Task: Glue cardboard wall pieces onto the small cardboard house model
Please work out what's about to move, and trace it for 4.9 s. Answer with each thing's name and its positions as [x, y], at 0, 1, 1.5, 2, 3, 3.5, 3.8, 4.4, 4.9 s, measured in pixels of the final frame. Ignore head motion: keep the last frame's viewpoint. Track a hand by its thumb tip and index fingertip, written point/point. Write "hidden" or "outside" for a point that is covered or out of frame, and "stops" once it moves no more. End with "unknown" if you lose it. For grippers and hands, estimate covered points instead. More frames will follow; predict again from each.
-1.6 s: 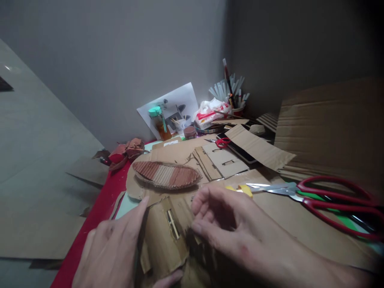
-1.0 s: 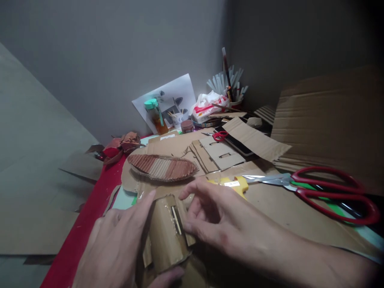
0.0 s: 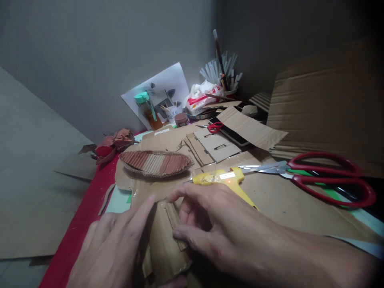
small cardboard house model: [166, 241] [171, 243] [171, 240] [170, 238] [164, 236] [164, 273] [162, 282] [159, 204] [154, 220]
left hand: [177, 268]/[152, 198] [181, 271]/[159, 197] [176, 269]/[171, 206] [171, 263]/[169, 206] [171, 268]/[147, 202] outside/[154, 217] outside/[157, 225] [158, 236]/[123, 175] [136, 256]/[128, 181]
right hand: [179, 228]/[171, 215] [182, 224]/[190, 224] [188, 229]/[178, 217] [196, 244]/[182, 227] [194, 202]/[185, 199] [187, 264]/[164, 201] [188, 264]/[164, 208] [178, 208]/[181, 184] [180, 251]/[164, 169]

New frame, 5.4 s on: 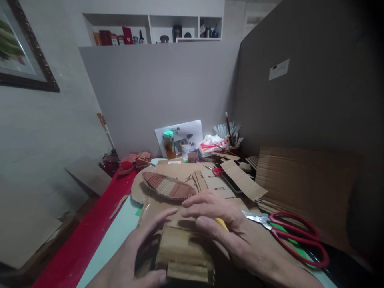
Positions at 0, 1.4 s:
small cardboard house model: [185, 254] [177, 241]
left hand: [171, 273]/[175, 212] [169, 253]/[175, 214]
right hand: [195, 219]/[178, 219] [183, 260]/[172, 216]

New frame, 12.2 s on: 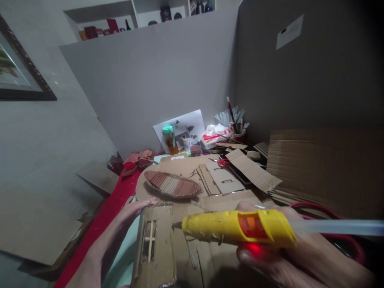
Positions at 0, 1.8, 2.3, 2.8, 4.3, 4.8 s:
small cardboard house model: [155, 246] [149, 220] [144, 223] [146, 224] [166, 215] [148, 236]
yellow hot glue gun: [240, 228] hidden [206, 189] [191, 198] [196, 187] [226, 198]
left hand: [133, 278]/[138, 207] [145, 246]/[134, 193] [124, 219]/[136, 193] unknown

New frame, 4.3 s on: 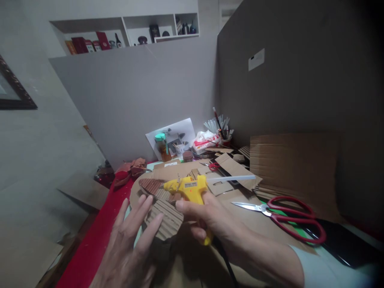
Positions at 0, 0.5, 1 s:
small cardboard house model: [164, 218] [147, 241] [154, 245]
yellow hot glue gun: [190, 189] [216, 196] hidden
left hand: [153, 245]/[164, 218] [141, 265]/[128, 209] [151, 270]/[140, 211]
right hand: [174, 202]/[180, 201] [211, 213]/[214, 227] unknown

